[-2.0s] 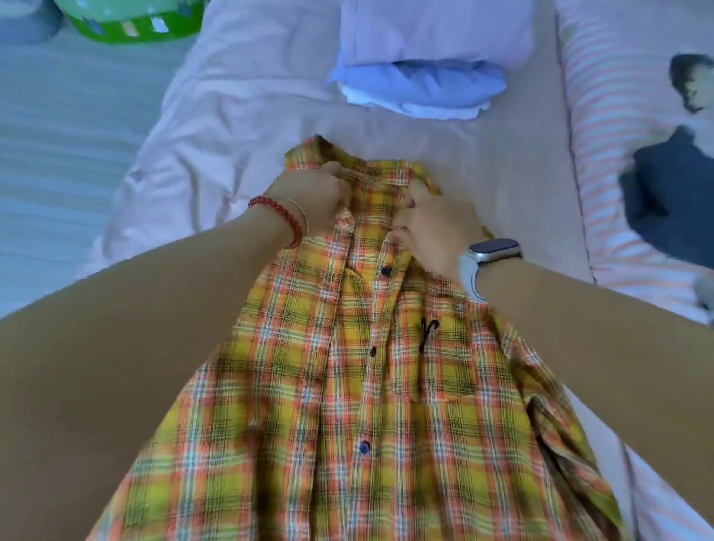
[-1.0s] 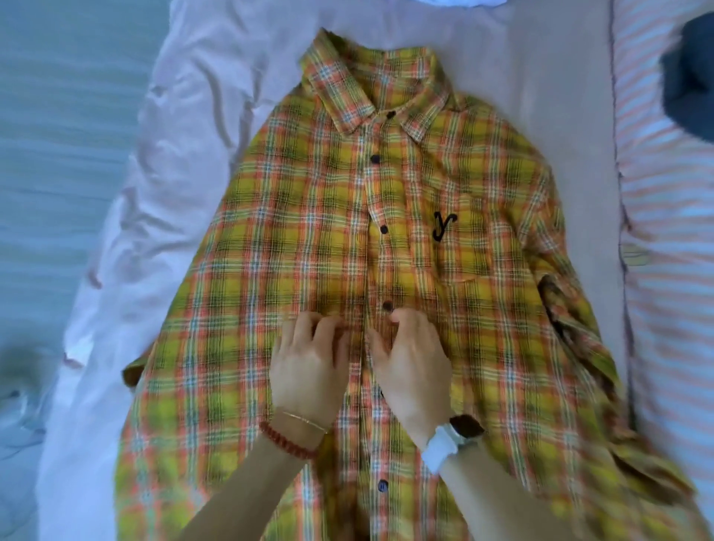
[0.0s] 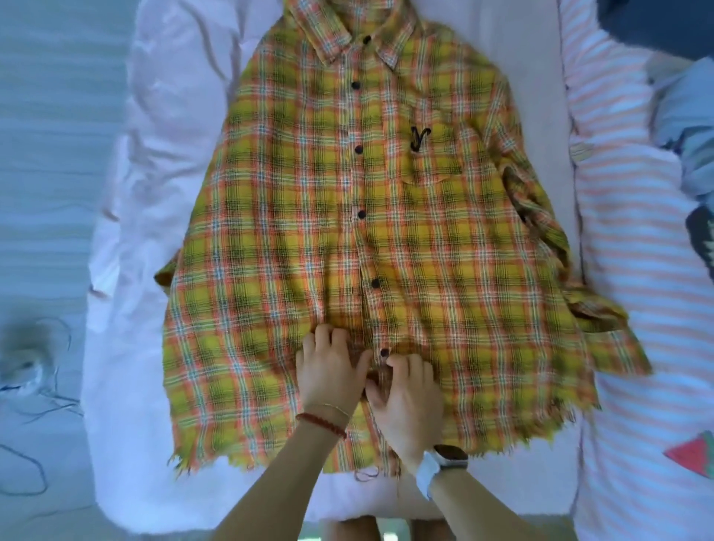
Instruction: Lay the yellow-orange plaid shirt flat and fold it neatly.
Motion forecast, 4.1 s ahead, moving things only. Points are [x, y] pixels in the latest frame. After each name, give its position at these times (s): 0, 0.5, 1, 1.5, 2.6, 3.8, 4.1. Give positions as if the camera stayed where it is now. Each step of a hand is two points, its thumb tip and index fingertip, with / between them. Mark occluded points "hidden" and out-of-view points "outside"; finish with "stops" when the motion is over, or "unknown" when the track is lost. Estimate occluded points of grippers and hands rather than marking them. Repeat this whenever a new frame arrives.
yellow-orange plaid shirt: [368, 245] [371, 247] [371, 253] [380, 254] [521, 214] [710, 248] [406, 265]
left hand: [367, 346]/[341, 337] [378, 358]/[381, 344] [341, 476]/[347, 444] [440, 386]/[445, 336] outside/[700, 141] [463, 80]/[521, 123] [343, 240]/[344, 263]
right hand: [367, 390]/[387, 374] [406, 390]/[404, 376] [400, 453]/[381, 414] [588, 335]/[614, 309] outside outside [434, 307]/[410, 272]

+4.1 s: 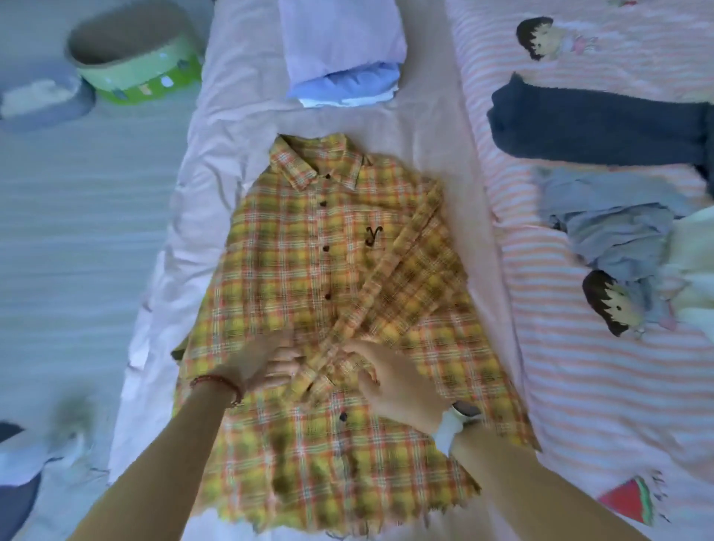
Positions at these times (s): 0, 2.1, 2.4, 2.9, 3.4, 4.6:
yellow-orange plaid shirt: [340, 335] [349, 307] [348, 304] [339, 329] [339, 335] [283, 331]
left hand: [294, 320]/[302, 335] [396, 203]/[392, 200] [381, 226]/[371, 210] [295, 324]/[276, 305] [185, 355]/[185, 359] [160, 366]/[158, 362]
right hand: [352, 366]/[337, 340] [404, 294]/[400, 275] [390, 311]/[388, 284] [332, 362]/[323, 333] [235, 375]/[228, 346] [208, 342]/[222, 329]

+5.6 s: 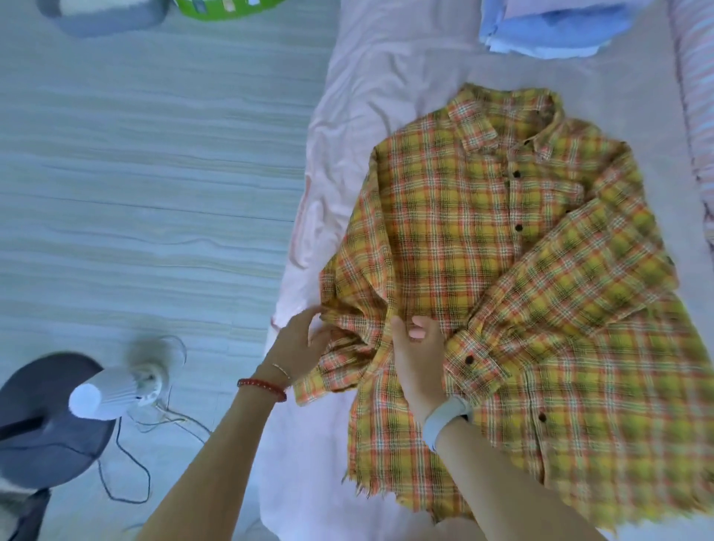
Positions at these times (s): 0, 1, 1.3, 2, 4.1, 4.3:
yellow-orange plaid shirt: [513, 318] [511, 317] [529, 312] [524, 308] [548, 347] [541, 365]
left hand: [326, 331]/[324, 310] [436, 256]/[445, 231] [467, 220]/[455, 227] [520, 289]/[503, 253] unknown
right hand: [393, 314]/[406, 314] [524, 356]/[520, 360] [609, 324]/[601, 325] [570, 334]/[554, 312] [617, 335]/[620, 312] [624, 387]/[604, 356]

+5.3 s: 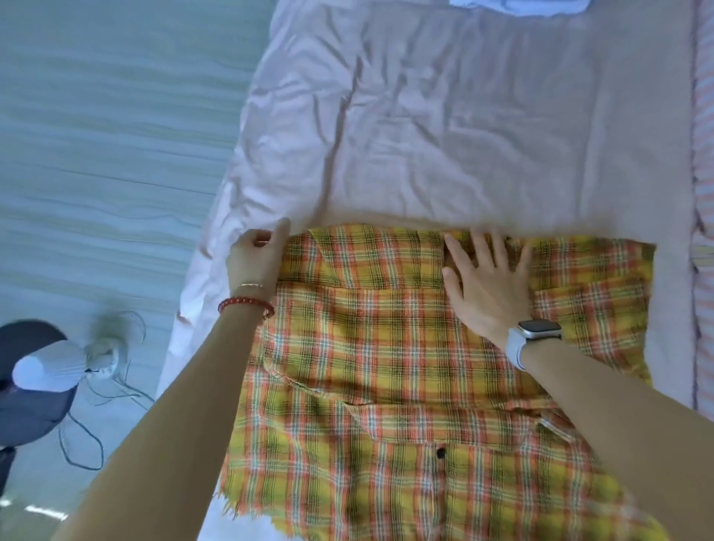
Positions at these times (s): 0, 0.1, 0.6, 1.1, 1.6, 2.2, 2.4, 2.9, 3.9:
yellow-orange plaid shirt: [441, 385] [440, 384] [441, 383] [444, 380] [445, 372] [473, 359] [457, 399] [439, 414] [455, 417]
left hand: [281, 222]/[281, 239] [284, 216]/[282, 225] [277, 219]/[263, 201] [407, 258]/[394, 220] [338, 255]/[330, 231] [340, 217]/[313, 210] [308, 363]/[309, 354] [310, 473]/[314, 447] [527, 415]/[518, 351]
right hand: [446, 267]/[450, 234] [443, 263]/[446, 230] [505, 247]/[510, 217] [591, 242]/[600, 251] [571, 254]/[568, 234] [700, 253]/[703, 247] [669, 432]/[669, 404] outside/[597, 527] [711, 373]/[699, 361]

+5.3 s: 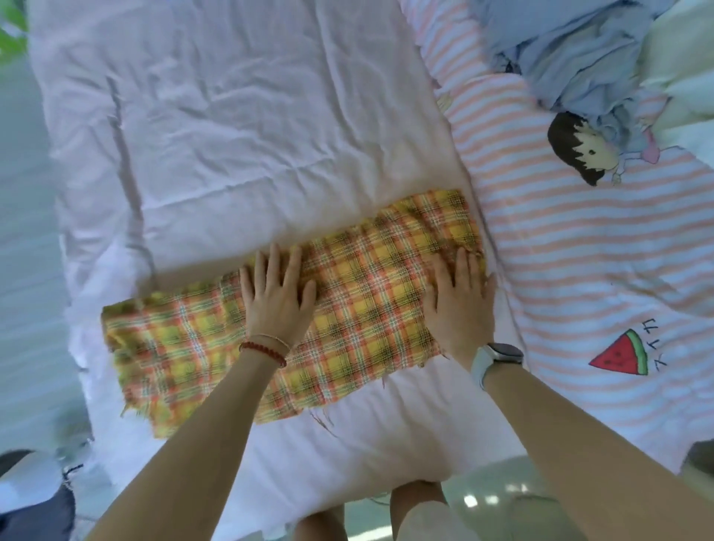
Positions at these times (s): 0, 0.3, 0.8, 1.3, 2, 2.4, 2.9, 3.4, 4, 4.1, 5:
yellow-orange plaid shirt: [301, 312] [305, 321] [281, 330] [268, 331] [283, 324] [269, 328] [291, 320] [295, 325] [295, 325] [295, 325] [281, 326]
left hand: [310, 280]/[295, 247] [154, 343]/[121, 330] [105, 384]/[107, 401] [114, 408]/[111, 408] [89, 304]/[103, 311] [85, 360]/[98, 378] [146, 443]/[140, 445] [188, 357]/[172, 321] [216, 302]/[192, 276] [296, 308]/[280, 274] [310, 298]/[317, 286]
right hand: [429, 283]/[435, 252] [256, 319]/[250, 278] [200, 324]/[198, 295] [101, 295]/[110, 303] [176, 326]/[168, 294] [175, 325]/[169, 290] [235, 364]/[233, 325] [251, 303]/[251, 271] [387, 240]/[390, 210] [431, 244]/[446, 216] [388, 247]/[386, 236]

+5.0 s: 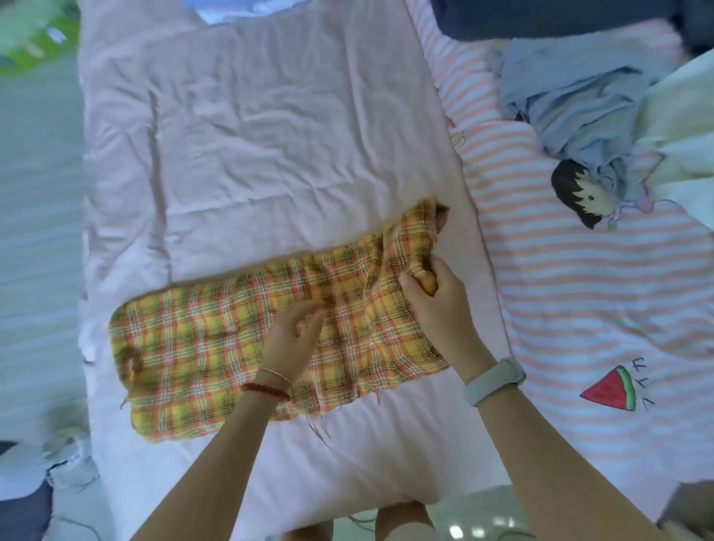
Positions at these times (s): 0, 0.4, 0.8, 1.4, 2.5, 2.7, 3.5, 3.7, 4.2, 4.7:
yellow-orange plaid shirt: [290, 335] [223, 348] [224, 350] [222, 357] [180, 364] [193, 362] [190, 360] [190, 360] [204, 359] [212, 366]
left hand: [321, 310]/[327, 300] [96, 370]/[128, 364] [155, 352]/[141, 356] [120, 365]/[112, 361] [182, 334]/[182, 300] [249, 291]/[249, 264] [243, 264]/[247, 244] [202, 327]/[197, 290] [134, 346]/[109, 339] [142, 359]/[134, 361]
right hand: [400, 269]/[399, 258] [126, 368]/[132, 327] [233, 346]/[229, 323] [210, 339]/[214, 303] [234, 341]/[239, 298] [281, 376]/[301, 352] [325, 413]/[326, 409] [282, 354]/[293, 319] [262, 307]/[293, 283] [259, 334]/[283, 312]

